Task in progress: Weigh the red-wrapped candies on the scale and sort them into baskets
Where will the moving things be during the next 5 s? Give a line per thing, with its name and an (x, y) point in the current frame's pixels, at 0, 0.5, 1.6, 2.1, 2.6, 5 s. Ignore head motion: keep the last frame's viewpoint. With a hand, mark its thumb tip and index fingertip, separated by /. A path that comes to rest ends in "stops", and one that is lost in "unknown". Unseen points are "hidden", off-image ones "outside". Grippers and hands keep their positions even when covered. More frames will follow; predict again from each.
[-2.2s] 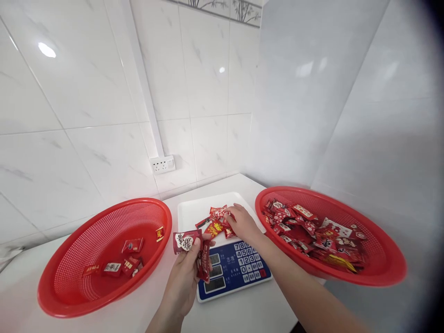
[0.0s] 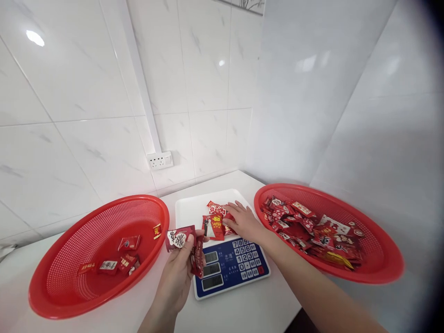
bunch of dark red candy packets: (187, 245) (187, 244) (223, 285) (268, 283) (264, 332) hidden
left hand: (192, 235)/(199, 229) (191, 234)/(198, 228) (236, 293)/(243, 300) (233, 277)/(240, 276) outside/(264, 298) (210, 280)/(209, 279)
right hand: (223, 219)/(222, 207) (226, 221)/(225, 213) (225, 283)/(213, 257) (270, 275)/(255, 271) outside/(244, 331) (304, 234)/(302, 215)

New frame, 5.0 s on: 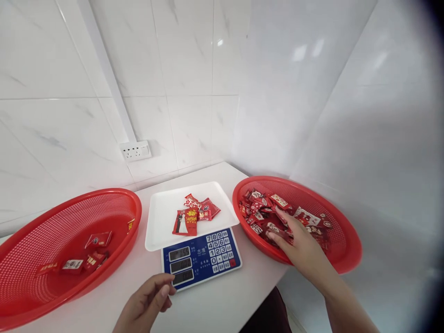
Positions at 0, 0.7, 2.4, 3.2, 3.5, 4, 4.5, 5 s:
red plastic basket: (62, 254) (62, 254) hidden outside stops
red plastic basket: hidden outside outside hidden hidden (60, 265) stops
red and yellow candy packet: (191, 220) (191, 220) (191, 220) (191, 220) (191, 220) (191, 220) (187, 219) (157, 234)
red, black and white candy packet: (180, 222) (180, 222) (180, 222) (180, 222) (180, 222) (180, 222) (179, 227) (148, 244)
left hand: (168, 281)/(173, 278) (114, 264)/(109, 245) unknown
right hand: (273, 229)/(274, 209) (262, 249)/(256, 232) (260, 247)/(256, 229) (262, 248)/(257, 231) (261, 248)/(257, 230) (260, 248)/(257, 230) (262, 248)/(258, 232) (248, 241)/(245, 220)

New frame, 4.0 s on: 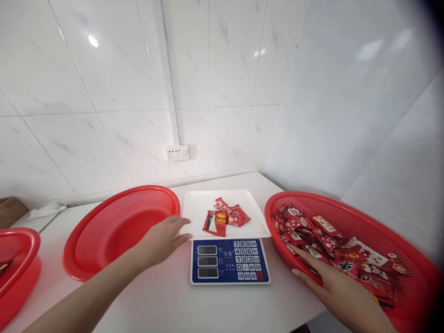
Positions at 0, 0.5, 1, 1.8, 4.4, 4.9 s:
red and yellow candy packet: (221, 222) (217, 219) (190, 226) (140, 239) stops
red, black and white candy packet: (210, 222) (210, 225) (183, 233) (133, 249) stops
left hand: (190, 232)/(190, 223) (217, 220)/(217, 206) (160, 217)/(159, 207) (209, 234)/(209, 217) unknown
right hand: (295, 267)/(292, 248) (298, 268)/(293, 250) (281, 255)/(278, 233) (228, 219)/(225, 213) (313, 246)/(309, 242) (289, 239)/(282, 219)

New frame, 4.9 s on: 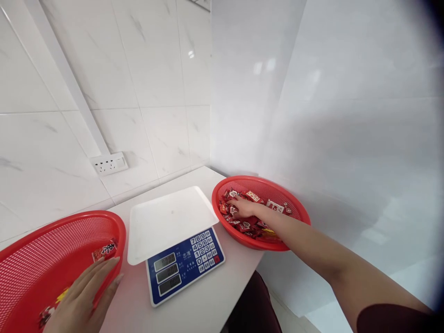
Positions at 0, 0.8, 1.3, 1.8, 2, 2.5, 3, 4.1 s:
red candy with white dots: hidden hidden hidden (177, 214) (164, 227) (164, 227) (160, 230) (169, 225)
small red candy packet: hidden hidden hidden (180, 201) (169, 214) stops
dark red candy packet: hidden hidden hidden (197, 218) (184, 218) (187, 216) hidden (186, 219)
red candy packet with white label: hidden hidden (240, 200) (188, 198) (180, 200) (188, 199) hidden hidden
right hand: (233, 218)/(227, 204) (239, 219)/(232, 204) (237, 208)/(236, 204) (178, 209)/(178, 202) (175, 207)/(172, 203) (182, 203)/(180, 200) (170, 225)/(157, 227) (192, 304)/(179, 261)

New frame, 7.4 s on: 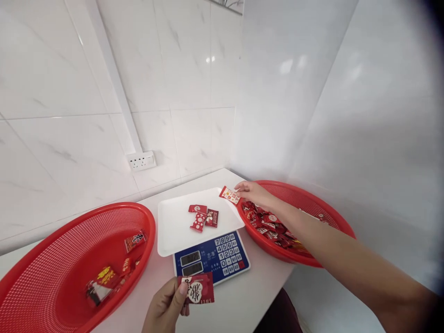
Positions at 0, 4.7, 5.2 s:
red candy packet with cream label: (230, 195) (207, 211) (207, 211)
right hand: (237, 194)/(234, 190) (277, 204)/(277, 210) (260, 215)/(259, 214)

